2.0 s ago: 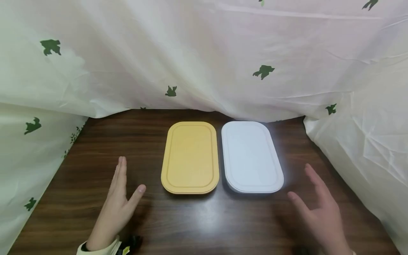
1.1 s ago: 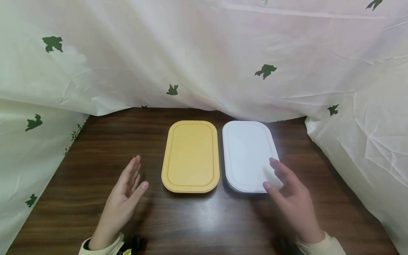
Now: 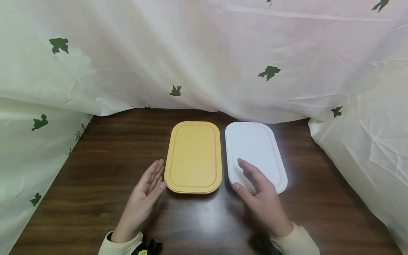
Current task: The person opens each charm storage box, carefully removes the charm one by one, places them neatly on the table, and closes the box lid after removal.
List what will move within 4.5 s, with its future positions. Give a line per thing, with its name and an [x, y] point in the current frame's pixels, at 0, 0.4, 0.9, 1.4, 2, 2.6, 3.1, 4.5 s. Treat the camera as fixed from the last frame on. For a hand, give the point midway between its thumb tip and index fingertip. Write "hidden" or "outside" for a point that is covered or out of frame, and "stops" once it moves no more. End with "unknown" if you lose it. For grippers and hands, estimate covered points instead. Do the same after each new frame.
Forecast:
yellow plastic lid: [194, 157] [194, 157] [194, 157] [194, 157] [194, 156] [193, 155] [192, 155] [192, 147]
left hand: [163, 173] [166, 173] [167, 174] stops
right hand: [239, 174] [232, 178] [223, 182] [218, 183] [217, 183] [221, 178] [220, 177] [202, 182]

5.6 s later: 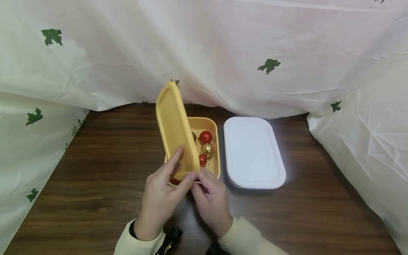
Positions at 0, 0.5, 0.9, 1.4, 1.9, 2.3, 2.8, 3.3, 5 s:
yellow plastic lid: [177, 132] [171, 127] [181, 128] [174, 134] [163, 134] [154, 139] [141, 143] [137, 148] [141, 153]
left hand: [190, 161] [186, 159] [163, 159] [149, 159] [132, 161] [122, 163] [108, 167] [106, 171] [110, 171]
right hand: [190, 176] [183, 172] [176, 180] [179, 179] [199, 178] [219, 178] [244, 181] [280, 173] [288, 169]

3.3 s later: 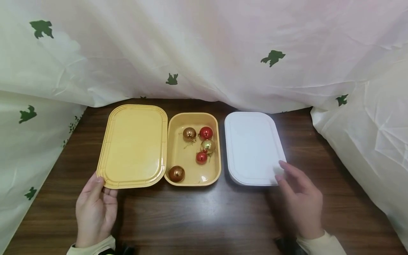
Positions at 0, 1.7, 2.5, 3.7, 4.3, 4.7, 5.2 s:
yellow plastic lid: [133, 147] [138, 152] [141, 154] stops
left hand: [102, 170] [108, 169] [101, 177] [99, 171] [152, 170] [180, 169] [207, 166]
right hand: [283, 171] [291, 166] [286, 170] [253, 186] [254, 186] [254, 186] [257, 184]

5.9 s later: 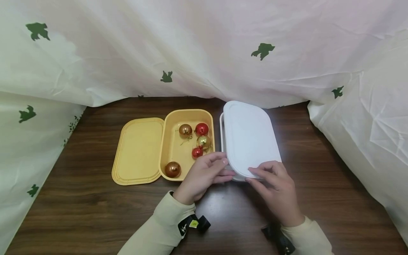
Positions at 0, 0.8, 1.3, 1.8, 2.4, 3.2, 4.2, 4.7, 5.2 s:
white plastic lid: [252, 140] [254, 138] [254, 138] [258, 133] [278, 133] [316, 140] [313, 142] [310, 145] [303, 146]
left hand: [234, 160] [238, 163] [241, 162] [253, 168] [269, 175] [297, 189] [262, 174] [247, 182] [253, 180]
right hand: [253, 177] [247, 174] [249, 172] [263, 167] [292, 163] [343, 176] [347, 176] [343, 176] [334, 173]

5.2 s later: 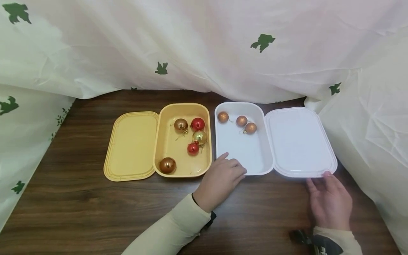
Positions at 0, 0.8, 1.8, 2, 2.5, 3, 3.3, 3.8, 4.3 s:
white plastic lid: [300, 142] [291, 143] [287, 143] stops
left hand: [250, 177] [250, 176] [249, 171] [235, 164] [180, 143] [157, 139] stops
right hand: [329, 169] [319, 169] [290, 168] [280, 167] [266, 165] [249, 163] [236, 163] [222, 161] [207, 158]

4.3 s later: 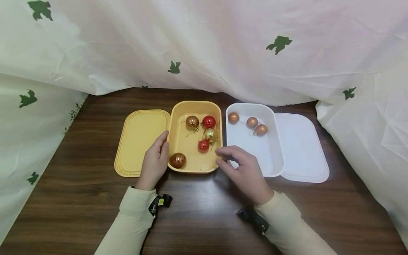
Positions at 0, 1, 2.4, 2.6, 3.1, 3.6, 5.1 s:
shiny bronze ball charm: [178, 161] [178, 161] [182, 156] [183, 165] [182, 183] [181, 191] [180, 191]
right hand: [218, 158] [184, 154] [184, 157] [184, 166] [182, 186] [182, 193] [185, 190]

